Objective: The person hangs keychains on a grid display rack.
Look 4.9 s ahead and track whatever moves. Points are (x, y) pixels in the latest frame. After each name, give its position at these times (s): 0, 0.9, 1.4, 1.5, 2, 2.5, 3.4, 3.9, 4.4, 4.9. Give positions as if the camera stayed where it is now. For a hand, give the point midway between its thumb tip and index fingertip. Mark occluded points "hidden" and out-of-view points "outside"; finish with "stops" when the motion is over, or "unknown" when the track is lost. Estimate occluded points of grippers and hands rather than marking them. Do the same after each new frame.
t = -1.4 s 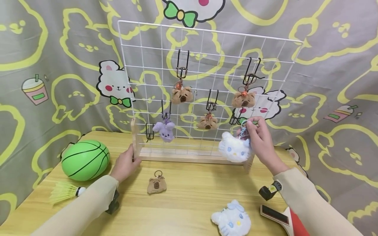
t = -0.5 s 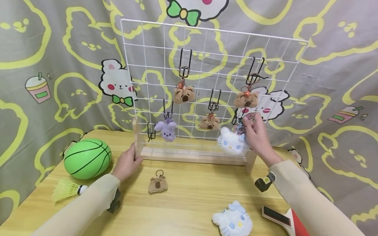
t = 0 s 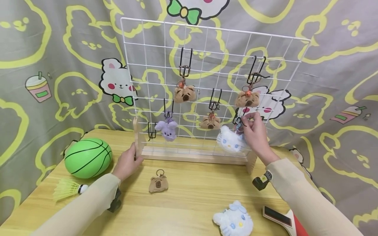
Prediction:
white cat plush keychain: (234, 221) (234, 221) (234, 221) (234, 221) (234, 221) (235, 226) (246, 235) (246, 235) (242, 230) (225, 224)
right hand: (245, 118) (255, 122) (260, 148) (252, 161) (230, 207) (229, 218) (231, 226) (229, 221) (231, 205) (226, 194)

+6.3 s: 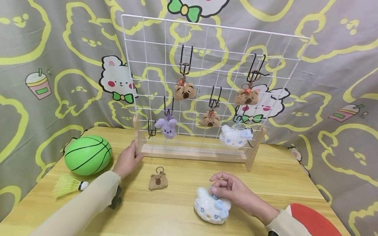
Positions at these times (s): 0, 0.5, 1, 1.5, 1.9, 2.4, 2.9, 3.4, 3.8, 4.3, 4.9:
white cat plush keychain: (212, 207) (211, 209) (202, 198) (170, 161) (157, 157) (151, 152) (152, 150) (151, 152) stops
right hand: (212, 188) (211, 190) (203, 174) (172, 139) (154, 138) (151, 134) (155, 134) (152, 142) (153, 145) (162, 147) (164, 172)

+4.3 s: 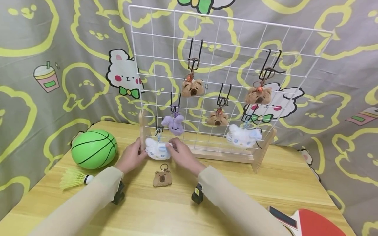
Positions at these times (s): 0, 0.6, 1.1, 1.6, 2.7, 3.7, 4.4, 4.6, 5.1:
brown capybara plush keychain: (162, 178) (162, 178) (163, 180) (159, 182) (158, 186) (212, 179) (252, 165) (250, 163) (246, 157)
right hand: (167, 144) (168, 169) (166, 170) (165, 170) (165, 175) (221, 161) (266, 152) (264, 150) (259, 145)

